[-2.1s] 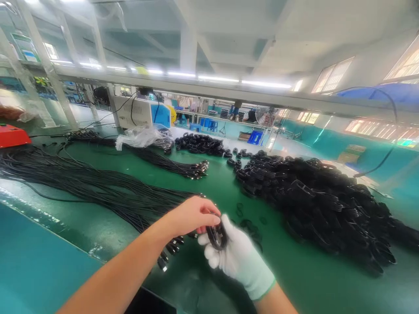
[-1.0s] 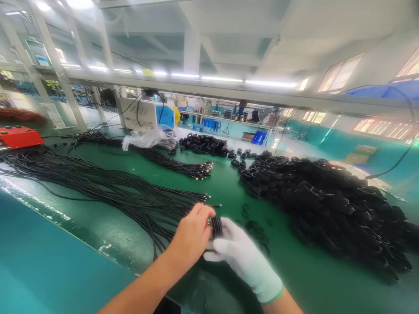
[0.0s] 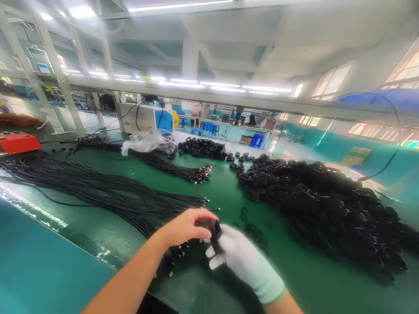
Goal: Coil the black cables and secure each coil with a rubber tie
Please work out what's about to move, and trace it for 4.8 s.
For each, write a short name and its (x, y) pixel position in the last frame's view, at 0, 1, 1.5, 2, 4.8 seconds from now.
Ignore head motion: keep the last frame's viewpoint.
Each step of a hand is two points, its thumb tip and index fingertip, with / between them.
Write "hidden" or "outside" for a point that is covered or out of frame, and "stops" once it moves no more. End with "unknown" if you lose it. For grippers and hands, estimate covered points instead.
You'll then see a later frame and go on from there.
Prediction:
black cable: hidden hidden (126, 210) (135, 195) (228, 240)
left hand: (210, 235)/(219, 220) (206, 222)/(209, 224) (126, 211)/(132, 210) (126, 191)/(135, 190) (199, 252)/(199, 260)

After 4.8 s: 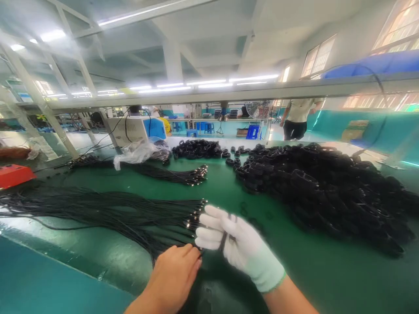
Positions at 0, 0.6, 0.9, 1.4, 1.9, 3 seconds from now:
black cable: (223, 242) (218, 247) (216, 247) (201, 274) (217, 241) (201, 270)
right hand: (225, 219)/(221, 224) (219, 230)/(214, 230) (207, 235)/(201, 228) (198, 261)/(186, 253) (216, 223)/(209, 214) (200, 275)/(184, 287)

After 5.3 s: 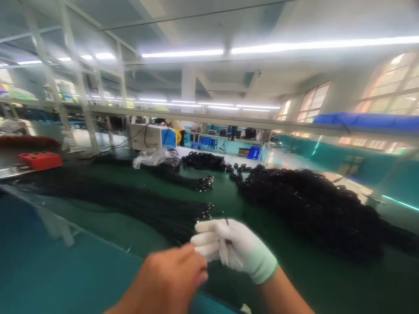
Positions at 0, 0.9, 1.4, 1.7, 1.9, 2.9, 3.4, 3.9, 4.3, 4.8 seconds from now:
black cable: (225, 235) (200, 278) (212, 250) (201, 299) (202, 289) (205, 295) (221, 264) (210, 293) (210, 301) (198, 274)
left hand: (201, 271)/(201, 283) (193, 258)/(191, 263) (189, 281)/(192, 294) (198, 260)/(197, 262) (194, 261)/(196, 276) (196, 273)/(202, 286) (199, 290)/(201, 307) (206, 268)/(202, 268) (205, 267)/(203, 265) (191, 273)/(194, 267)
right hand: (222, 221)/(207, 230) (199, 260)/(180, 260) (210, 229)/(207, 229) (198, 282)/(188, 289) (203, 265)/(202, 269) (205, 273)/(203, 272) unknown

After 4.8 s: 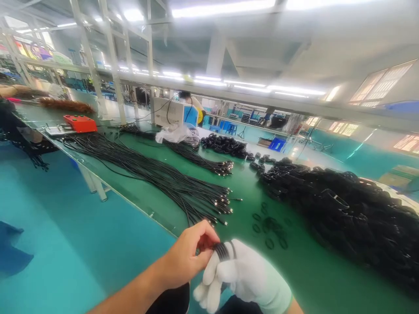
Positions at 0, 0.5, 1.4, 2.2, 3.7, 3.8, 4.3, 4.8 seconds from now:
black cable: (223, 256) (221, 267) (234, 272) (243, 239) (247, 233) (247, 236) (286, 213) (286, 213)
left hand: (214, 252)/(217, 247) (213, 257)/(219, 258) (227, 250)/(246, 257) (232, 227)/(243, 223) (236, 236)/(239, 233) (234, 224)/(238, 222) (249, 210)/(250, 210) unknown
right hand: (223, 269)/(207, 282) (217, 292)/(206, 289) unknown

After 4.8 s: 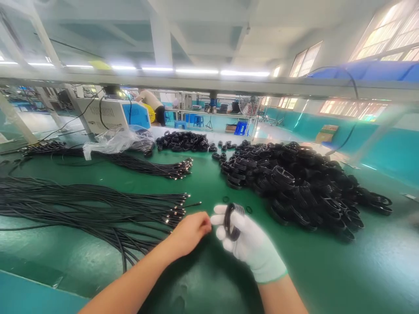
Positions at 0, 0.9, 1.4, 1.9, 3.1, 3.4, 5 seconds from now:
black cable: (232, 222) (206, 240) (191, 247) (203, 256) (190, 243) (185, 249) hidden
black rubber tie: hidden (190, 263) (194, 274) (186, 277) hidden hidden hidden
right hand: (230, 213)/(219, 209) (194, 264)/(192, 245) unknown

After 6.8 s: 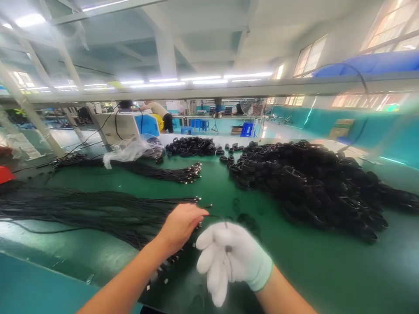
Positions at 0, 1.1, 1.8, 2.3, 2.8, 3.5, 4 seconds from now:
black cable: (215, 217) (221, 243) (212, 257) (204, 270) (211, 245) (194, 289) (209, 242)
right hand: (221, 232)/(202, 242) (223, 224)/(215, 228) (211, 247)/(199, 242) (198, 259)/(184, 254) (210, 228)/(204, 224) (186, 275)/(171, 272) (208, 224)/(199, 214)

